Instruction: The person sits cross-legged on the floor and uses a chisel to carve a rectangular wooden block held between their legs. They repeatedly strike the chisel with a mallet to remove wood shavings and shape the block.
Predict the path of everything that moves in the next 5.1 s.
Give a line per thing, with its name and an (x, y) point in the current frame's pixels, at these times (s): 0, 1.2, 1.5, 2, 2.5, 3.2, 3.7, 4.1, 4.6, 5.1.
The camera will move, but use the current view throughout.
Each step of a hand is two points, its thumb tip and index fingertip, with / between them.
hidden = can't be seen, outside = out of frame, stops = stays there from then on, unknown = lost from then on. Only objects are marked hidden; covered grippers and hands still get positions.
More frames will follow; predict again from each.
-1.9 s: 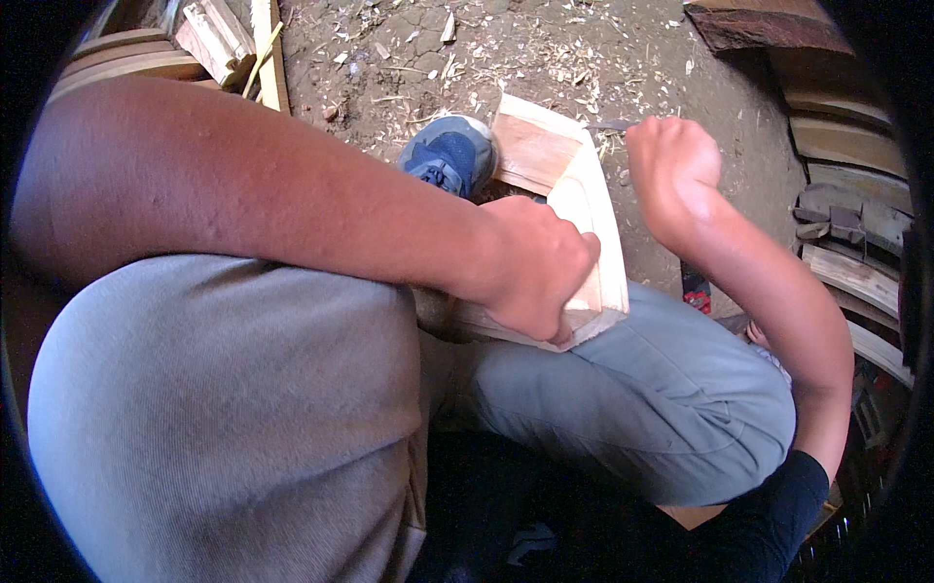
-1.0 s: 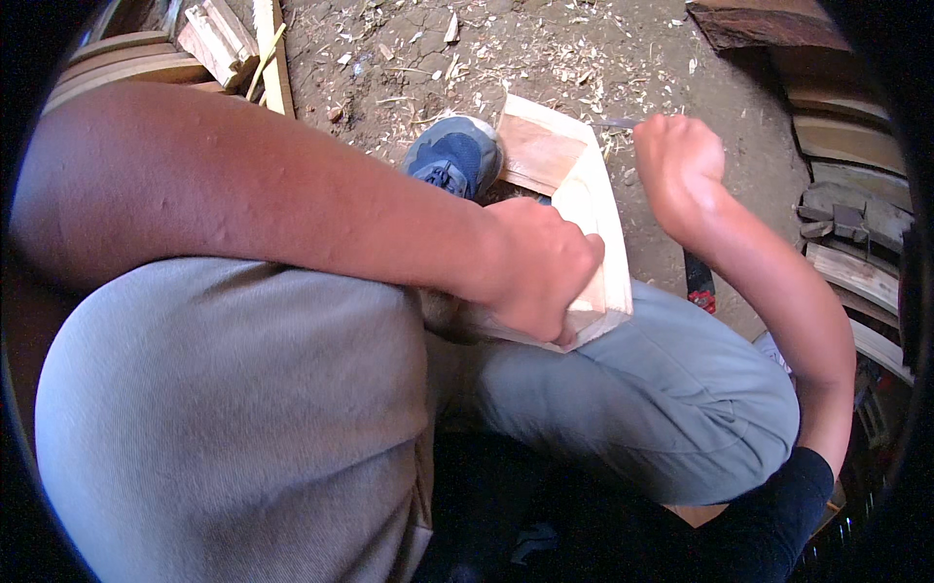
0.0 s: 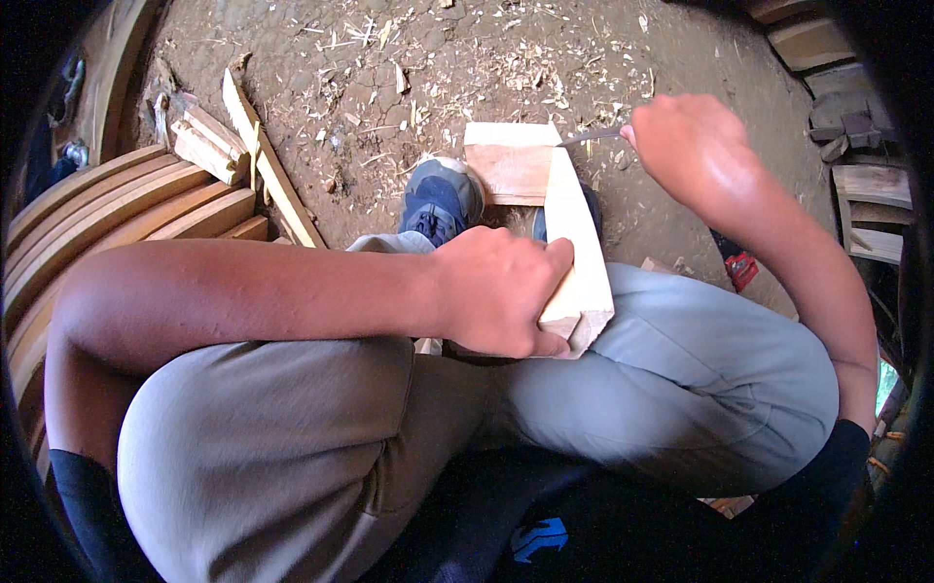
curved-blade carving knife: (614, 133) (594, 122) (591, 122) (590, 123) (600, 104) (606, 119) (603, 87) (586, 139) (585, 141) (594, 139)
left hand: (554, 347)/(529, 274) (558, 346)/(538, 273) (558, 348)/(537, 275) (555, 346)/(536, 273) (548, 345)/(526, 271) (542, 355)/(524, 281) stops
right hand: (633, 134)/(662, 142) (643, 138)/(643, 141) (654, 158)/(640, 143) (654, 165)/(641, 144) (621, 110)/(647, 124) (611, 120)/(640, 143) (606, 99)/(625, 118) (596, 145)/(616, 164) (598, 143)/(609, 164) (607, 145)/(615, 160)

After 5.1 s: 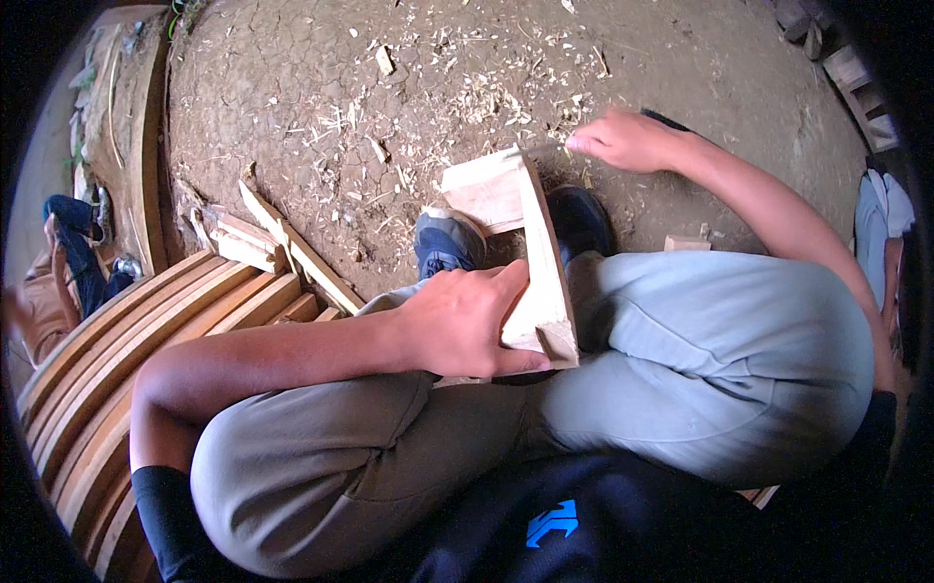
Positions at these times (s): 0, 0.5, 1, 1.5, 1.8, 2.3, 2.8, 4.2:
curved-blade carving knife: (562, 141) (573, 114) (590, 94) (572, 145) (567, 162) (566, 141) (559, 171) (557, 196)
right hand: (572, 143)/(593, 152) (581, 121)/(603, 130) (600, 108)/(618, 114) (585, 148)/(601, 159) (582, 153)/(597, 160) (578, 139)/(593, 148) (572, 163)/(585, 166) (572, 194)/(574, 202)

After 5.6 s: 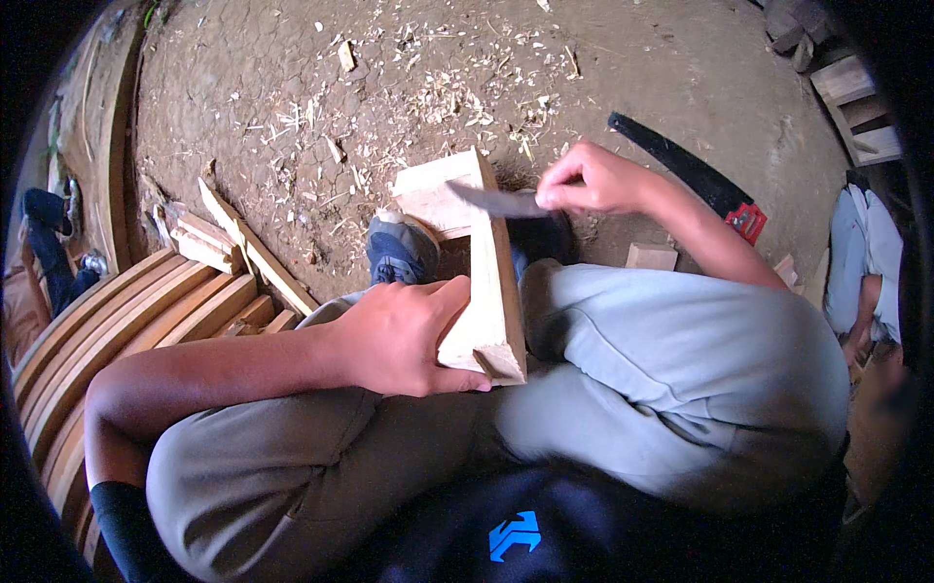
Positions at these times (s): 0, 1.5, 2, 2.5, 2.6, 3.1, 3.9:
curved-blade carving knife: (527, 204) (531, 227) (533, 233) (533, 243) (541, 274) (539, 293) (512, 177)
left hand: (475, 385)/(463, 307) (479, 379)/(434, 319) (479, 380)/(439, 319) (443, 380)/(433, 318) (429, 380)/(429, 320) (424, 382)/(431, 322) (436, 377)/(443, 317)
right hand: (543, 206)/(549, 212) (549, 231)/(552, 239) (554, 238)/(554, 242) (559, 247)/(563, 248) (558, 249)/(562, 250) (564, 260)/(561, 259) (590, 168)/(551, 152)

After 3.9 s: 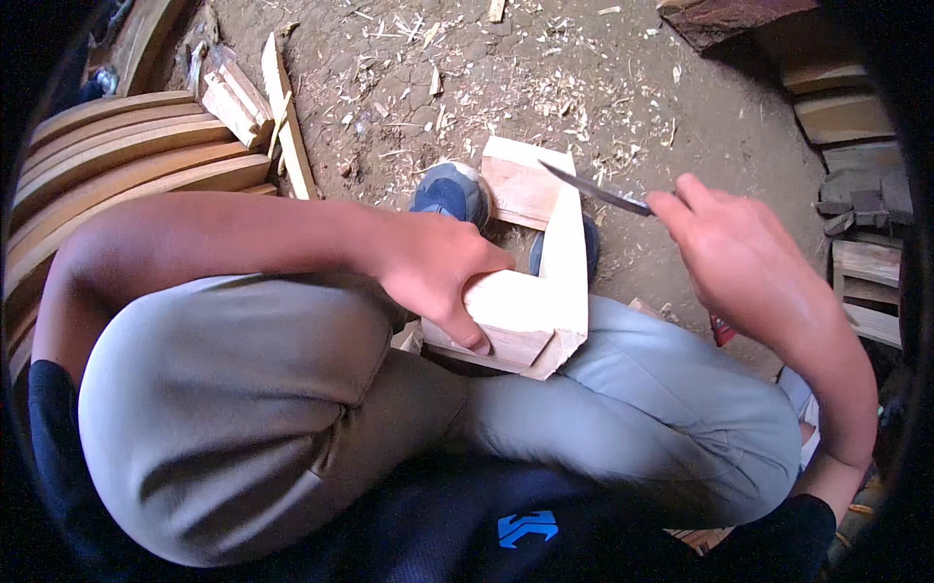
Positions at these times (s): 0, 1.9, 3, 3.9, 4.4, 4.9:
curved-blade carving knife: (630, 206) (628, 226) (611, 198) (631, 212) (626, 199) (612, 192)
left hand: (473, 347)/(490, 290) (485, 348)/(461, 286) stops
right hand: (694, 235)/(671, 207) (680, 269)/(678, 270) (669, 233)/(660, 231) (686, 259)/(682, 260) (669, 237)/(672, 248) (662, 228)/(662, 228)

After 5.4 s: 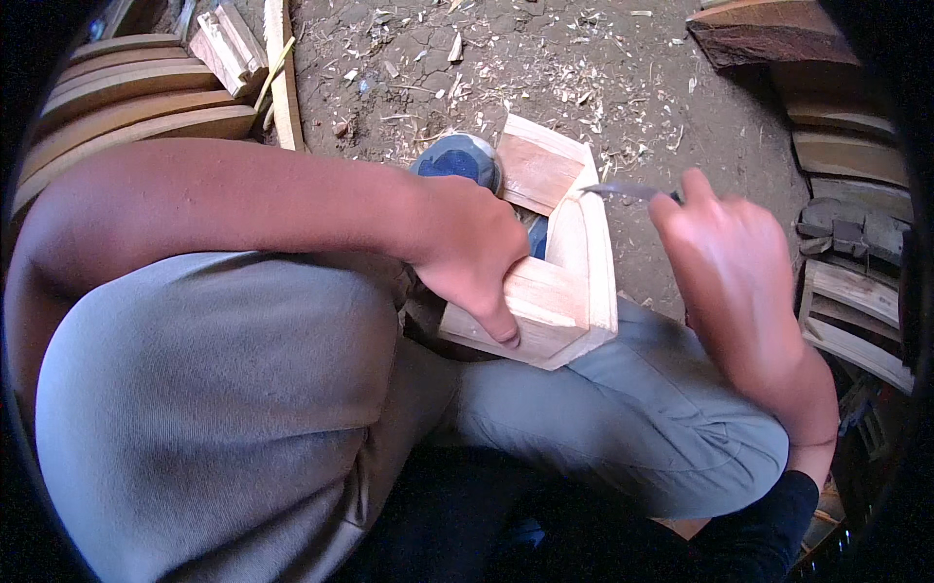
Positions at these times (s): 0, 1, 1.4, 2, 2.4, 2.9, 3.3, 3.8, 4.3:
curved-blade carving knife: (645, 192) (637, 176) (641, 176) (689, 202) (678, 252) (668, 261) (664, 255) (671, 270) (671, 266)
left hand: (502, 340)/(477, 274) (505, 339)/(484, 273) (505, 339)/(482, 272) (499, 335)/(480, 272) (502, 336)/(480, 274) (501, 335)/(471, 270) (503, 339)/(461, 267) (505, 337)/(459, 260) (506, 332)/(462, 258)
right hand: (683, 233)/(687, 240) (675, 215)/(674, 216) (680, 219)/(674, 215) (731, 226)/(737, 219) (730, 289)/(735, 278) (719, 314)/(719, 303) (717, 322)/(709, 291) (729, 338)/(712, 287) (714, 332)/(704, 292)

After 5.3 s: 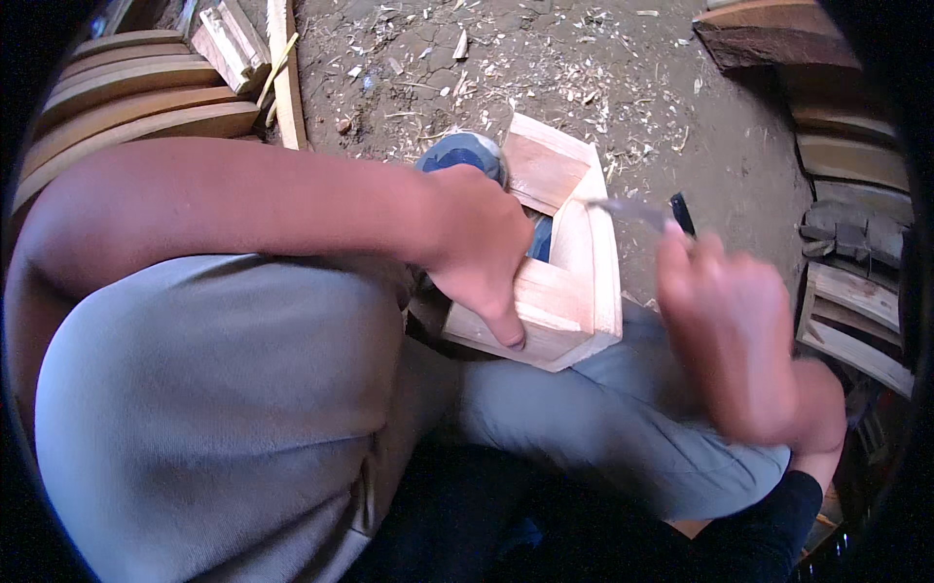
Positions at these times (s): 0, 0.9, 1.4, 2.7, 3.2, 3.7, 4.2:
curved-blade carving knife: (654, 219) (669, 248) (672, 251) (662, 211) (722, 180) (680, 207) (675, 230)
right hand: (689, 260)/(688, 252) (708, 307)/(706, 299) (703, 296)/(708, 282) (689, 257)/(691, 273) (743, 201)/(746, 205) (698, 264)/(702, 259) (681, 282)/(680, 287)

